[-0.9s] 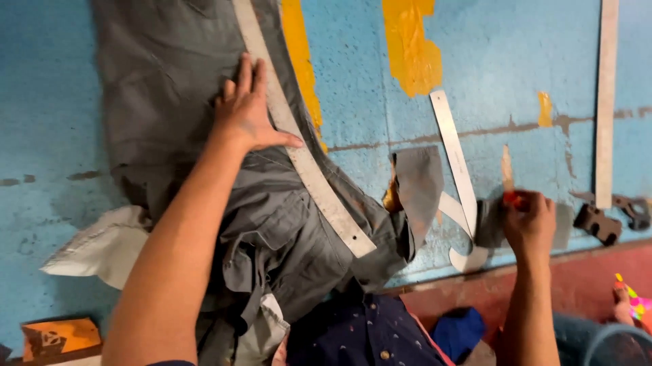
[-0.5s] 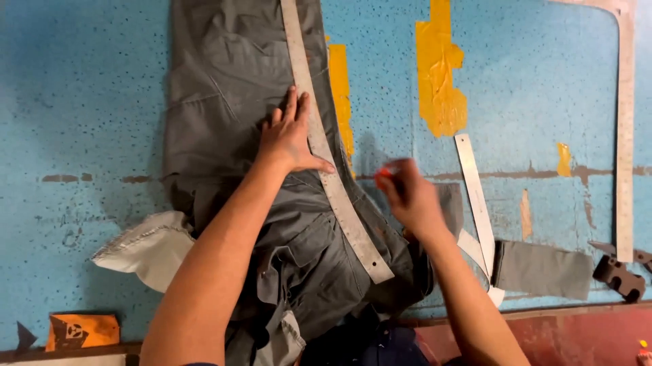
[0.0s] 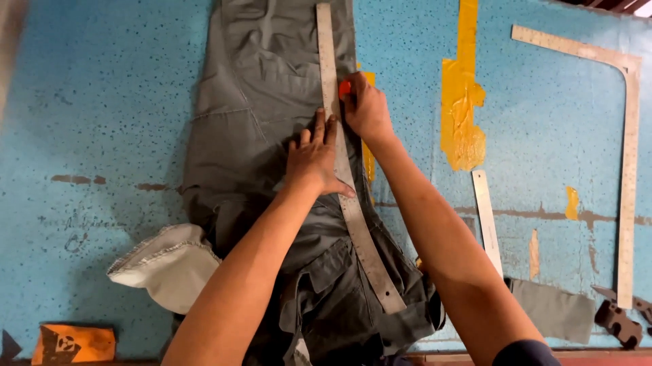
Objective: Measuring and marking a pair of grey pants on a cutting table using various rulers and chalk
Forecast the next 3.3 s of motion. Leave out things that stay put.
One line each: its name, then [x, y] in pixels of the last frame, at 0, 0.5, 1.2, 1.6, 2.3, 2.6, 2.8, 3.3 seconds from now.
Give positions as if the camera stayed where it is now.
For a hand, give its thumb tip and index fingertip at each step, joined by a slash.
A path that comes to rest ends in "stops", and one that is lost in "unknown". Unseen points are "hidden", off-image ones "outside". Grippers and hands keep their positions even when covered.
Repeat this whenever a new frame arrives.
long curved metal ruler: [340, 161] [340, 161] [340, 161] [340, 161] [340, 161] [344, 177] [363, 165] [521, 168]
red tailor's chalk: [345, 89] [349, 124] [355, 173] [358, 171] [380, 237] hidden hidden hidden
left hand: [354, 198]/[332, 118] [340, 191]/[331, 117] [356, 214]/[338, 137] [357, 217]/[337, 139] [356, 221]/[338, 143] [356, 218]/[339, 155] [358, 259]/[332, 197] [350, 251]/[327, 209]
right hand: [346, 97]/[348, 80] [351, 178]/[351, 171] [359, 173]/[362, 179] [364, 176]/[358, 172] [380, 240]/[383, 241] [358, 264]/[379, 246] [389, 254]/[405, 252] [530, 261]/[538, 268]

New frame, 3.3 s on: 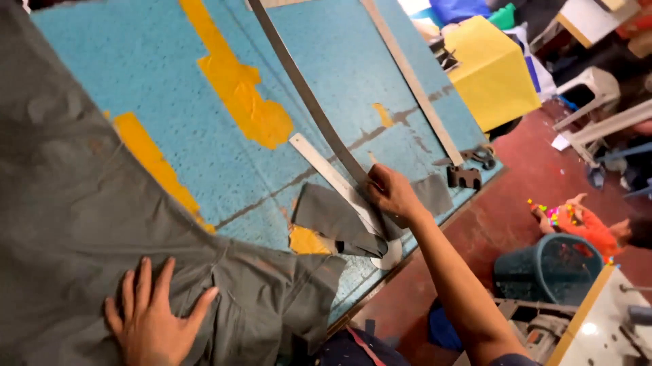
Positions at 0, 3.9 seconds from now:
left hand: [213, 287]/[172, 265] [504, 89]/[496, 83]
right hand: [368, 184]/[376, 186] [516, 221]/[511, 221]

